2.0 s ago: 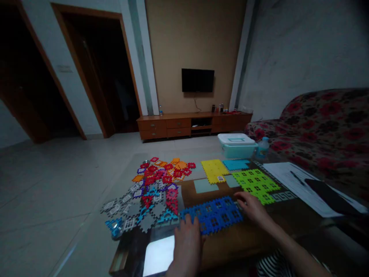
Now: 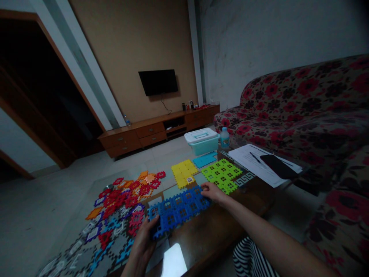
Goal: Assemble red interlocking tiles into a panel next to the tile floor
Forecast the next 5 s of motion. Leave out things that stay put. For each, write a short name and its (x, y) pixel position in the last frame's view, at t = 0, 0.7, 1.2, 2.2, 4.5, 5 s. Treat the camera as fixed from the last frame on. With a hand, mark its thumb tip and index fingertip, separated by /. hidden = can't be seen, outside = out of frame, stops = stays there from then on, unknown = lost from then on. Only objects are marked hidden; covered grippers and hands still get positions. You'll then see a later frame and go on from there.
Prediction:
blue tile panel: (179, 210) (187, 200) (190, 196) (194, 197) stops
red interlocking tile: hidden hidden hidden hidden (123, 207) (156, 240)
left hand: (162, 216)/(159, 211) (174, 223)/(174, 212) (175, 215)/(177, 206) (151, 244)/(152, 226) (125, 211)/(126, 200) (144, 266)/(156, 244)
right hand: (203, 194)/(199, 188) (203, 198)/(200, 196) (221, 188)/(218, 184) (166, 224)/(156, 224) unknown

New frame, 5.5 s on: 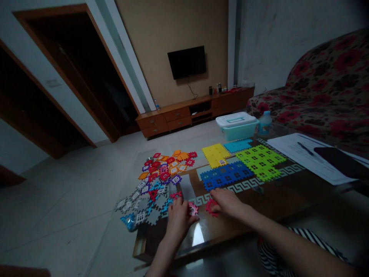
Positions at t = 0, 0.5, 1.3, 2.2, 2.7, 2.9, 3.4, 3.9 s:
red tile panel: hidden hidden (202, 211) (202, 214) (204, 213) (204, 211) (209, 211) (211, 210)
red interlocking tile: (212, 207) (214, 210) (208, 209) (206, 213) (206, 212) (207, 210) hidden hidden
red interlocking tile: (190, 162) (190, 162) (190, 162) (190, 162) (200, 174) (204, 180) (218, 205) (221, 205)
left hand: (196, 217)/(190, 211) (196, 220)/(192, 207) (203, 222)/(196, 209) (205, 224)/(195, 210) (207, 225)/(200, 209) (206, 222)/(200, 208) (211, 223)/(206, 211) (211, 224)/(205, 211)
right hand: (214, 212)/(213, 200) (218, 224)/(210, 205) (210, 219)/(207, 206) (191, 174)/(190, 171) unknown

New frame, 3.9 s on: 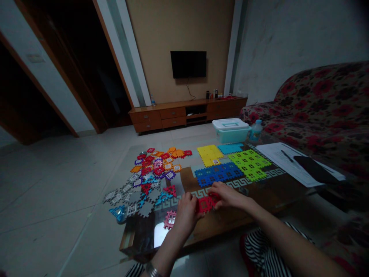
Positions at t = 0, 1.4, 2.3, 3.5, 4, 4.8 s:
red tile panel: (204, 205) (206, 207) (208, 202) (209, 202) (211, 200) (208, 201)
red interlocking tile: (188, 153) (192, 156) (224, 192) (229, 211) (226, 198) (229, 198)
right hand: (215, 210)/(210, 198) (192, 157)/(193, 156) (227, 203)/(217, 190) (228, 214)/(225, 197) (230, 204)/(228, 196) (234, 206)/(228, 195)

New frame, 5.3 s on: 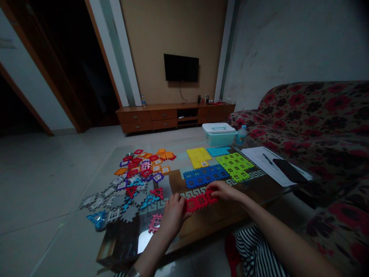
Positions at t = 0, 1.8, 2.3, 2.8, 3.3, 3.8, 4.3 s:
red tile panel: (198, 202) (188, 208) (205, 201) (200, 202) (200, 201) (199, 201) (196, 203)
red interlocking tile: hidden (153, 171) (185, 221) stops
red window tile: (156, 223) (156, 223) (156, 223) (156, 223) (156, 223) (156, 223) (155, 236)
left hand: (188, 215)/(185, 205) (187, 221)/(187, 206) (179, 235)/(180, 210) (182, 230)/(182, 213) (179, 220)/(181, 210) (170, 201)/(173, 198) (152, 191)/(154, 188)
right hand: (213, 196)/(206, 193) (150, 172)/(150, 174) (185, 221)/(181, 220) (189, 224)/(187, 216) (187, 218)/(186, 220) (185, 216)/(186, 219) (155, 252)/(153, 240)

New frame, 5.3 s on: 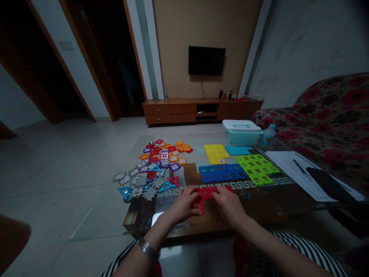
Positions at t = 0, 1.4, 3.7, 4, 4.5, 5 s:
left hand: (201, 213)/(202, 200) (204, 218)/(202, 200) (213, 220)/(210, 199) stops
right hand: (216, 199)/(213, 201) (212, 207)/(209, 207) unknown

